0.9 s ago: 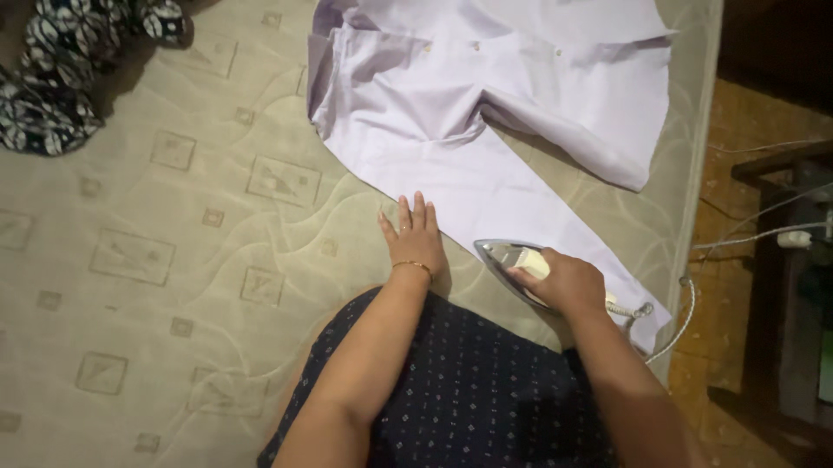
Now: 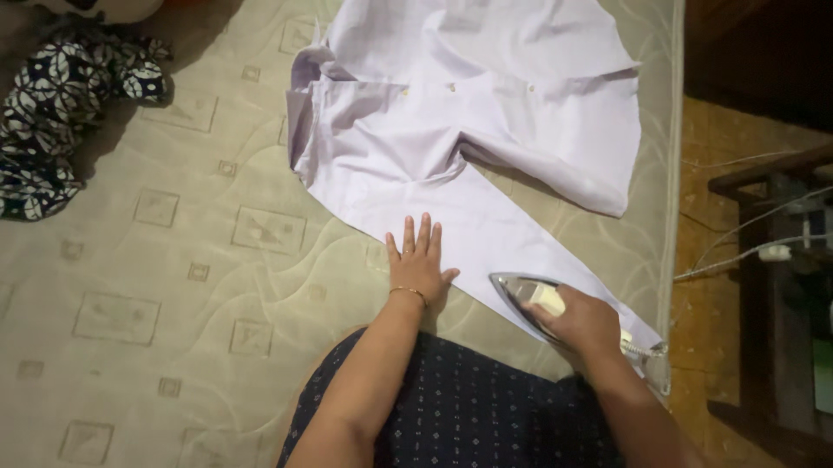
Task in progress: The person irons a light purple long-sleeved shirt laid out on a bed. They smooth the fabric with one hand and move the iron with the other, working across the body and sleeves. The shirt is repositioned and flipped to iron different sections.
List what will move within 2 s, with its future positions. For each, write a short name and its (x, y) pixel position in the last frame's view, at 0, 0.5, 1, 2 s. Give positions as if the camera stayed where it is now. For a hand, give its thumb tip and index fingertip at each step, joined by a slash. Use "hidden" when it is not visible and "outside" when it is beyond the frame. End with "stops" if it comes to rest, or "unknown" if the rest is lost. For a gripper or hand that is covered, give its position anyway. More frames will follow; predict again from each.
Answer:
white and grey clothes iron: (543, 304) (531, 284) (525, 266) (496, 212)
right hand: (529, 297)/(559, 290) (516, 274)/(546, 275) (510, 255)/(541, 256) (487, 191)/(518, 198)

